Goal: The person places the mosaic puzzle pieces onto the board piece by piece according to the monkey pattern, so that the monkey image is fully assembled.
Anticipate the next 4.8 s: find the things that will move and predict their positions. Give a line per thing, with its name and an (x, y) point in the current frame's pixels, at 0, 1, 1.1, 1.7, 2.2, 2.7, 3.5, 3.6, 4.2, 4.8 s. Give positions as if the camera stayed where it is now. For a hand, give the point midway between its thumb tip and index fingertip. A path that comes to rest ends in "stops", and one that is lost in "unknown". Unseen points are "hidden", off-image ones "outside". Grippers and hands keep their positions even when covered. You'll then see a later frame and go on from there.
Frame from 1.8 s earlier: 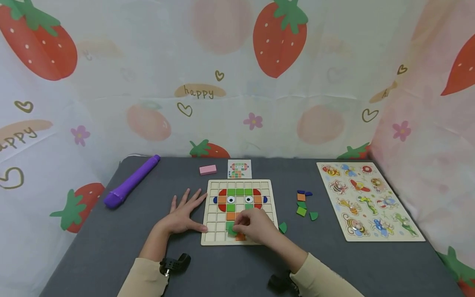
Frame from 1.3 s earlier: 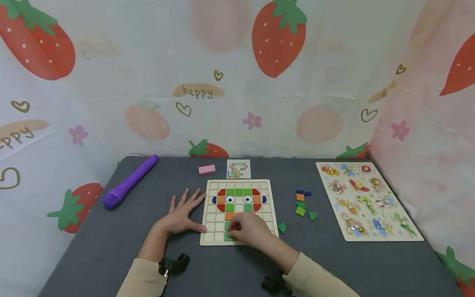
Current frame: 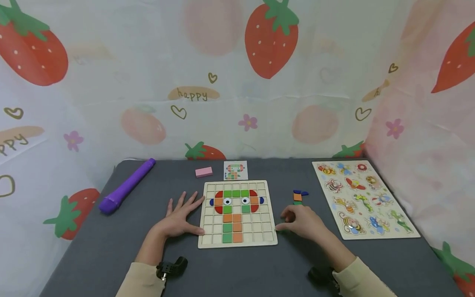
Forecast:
green quarter-circle tile: hidden (280, 223) (280, 223) (260, 217) (248, 222) (245, 227) stops
right hand: (273, 218) (275, 219) (275, 219) (257, 213) (246, 217) (243, 222) (268, 206) (271, 205) (290, 206) (282, 211)

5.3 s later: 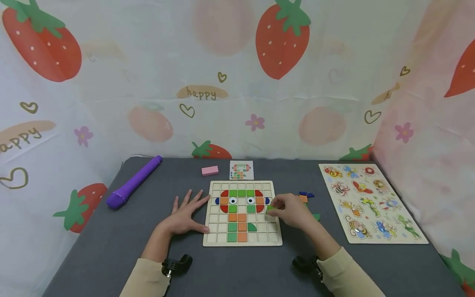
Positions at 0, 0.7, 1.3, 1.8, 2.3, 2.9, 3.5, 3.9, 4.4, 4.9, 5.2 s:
light green square tile: (269, 209) (233, 219) (222, 226) stops
green quarter-circle tile: (317, 217) (317, 217) (317, 217) (317, 217) (317, 217) (316, 216) (315, 215) (314, 216) (308, 219) (298, 215) (287, 205)
right hand: (264, 207) (231, 213) (220, 219) (227, 217) (250, 209) (282, 206) (298, 211) (299, 213) (303, 216) (292, 212) (278, 203)

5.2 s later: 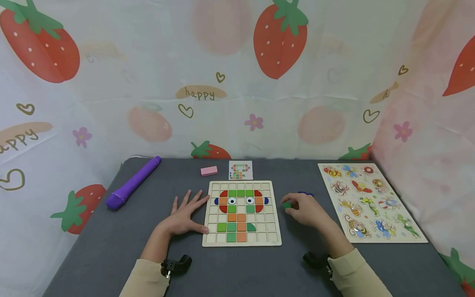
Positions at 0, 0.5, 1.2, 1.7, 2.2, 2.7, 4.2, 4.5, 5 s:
green quarter-circle tile: (286, 205) (269, 203) (239, 214) (223, 216) stops
orange square tile: (302, 198) (302, 198) (302, 198) (302, 198) (302, 198) (302, 198) (301, 197) (299, 198) (293, 198)
right hand: (278, 202) (262, 202) (237, 207) (222, 210) (220, 210) (242, 199) (293, 193) (291, 195) (287, 194)

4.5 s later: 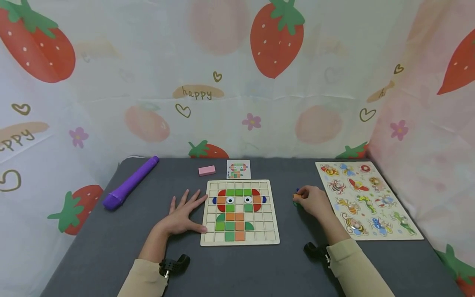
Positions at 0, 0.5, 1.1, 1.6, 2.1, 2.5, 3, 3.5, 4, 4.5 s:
orange square tile: (297, 196) (290, 196) (277, 195) (257, 206) (234, 227) (219, 235) stops
right hand: (289, 194) (285, 192) (272, 194) (254, 203) (231, 219) (219, 226) (217, 228) (235, 214) (262, 204) (287, 197)

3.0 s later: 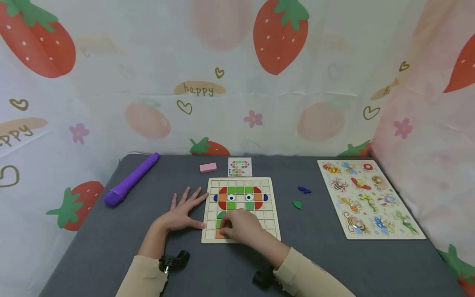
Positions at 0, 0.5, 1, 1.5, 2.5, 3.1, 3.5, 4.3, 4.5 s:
green quarter-circle tile: (297, 205) (297, 205) (299, 203) (300, 201) (267, 207) (217, 224) (210, 234) stops
right hand: (218, 225) (236, 213) (263, 202) (288, 195) (263, 203) (216, 219) (209, 227) (227, 213) (239, 205)

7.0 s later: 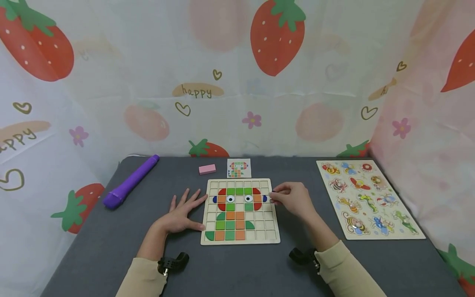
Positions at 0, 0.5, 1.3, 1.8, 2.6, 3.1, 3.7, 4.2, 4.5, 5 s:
blue semicircle tile: (270, 195) (248, 198) (210, 225) stops
blue semicircle tile: (295, 193) (295, 193) (295, 193) (295, 193) hidden hidden (289, 195) (273, 197) (250, 203) (212, 209)
right hand: (265, 192) (243, 199) (209, 217) (208, 218) (259, 196) (282, 187) (285, 190) (269, 191) (248, 199) (217, 206)

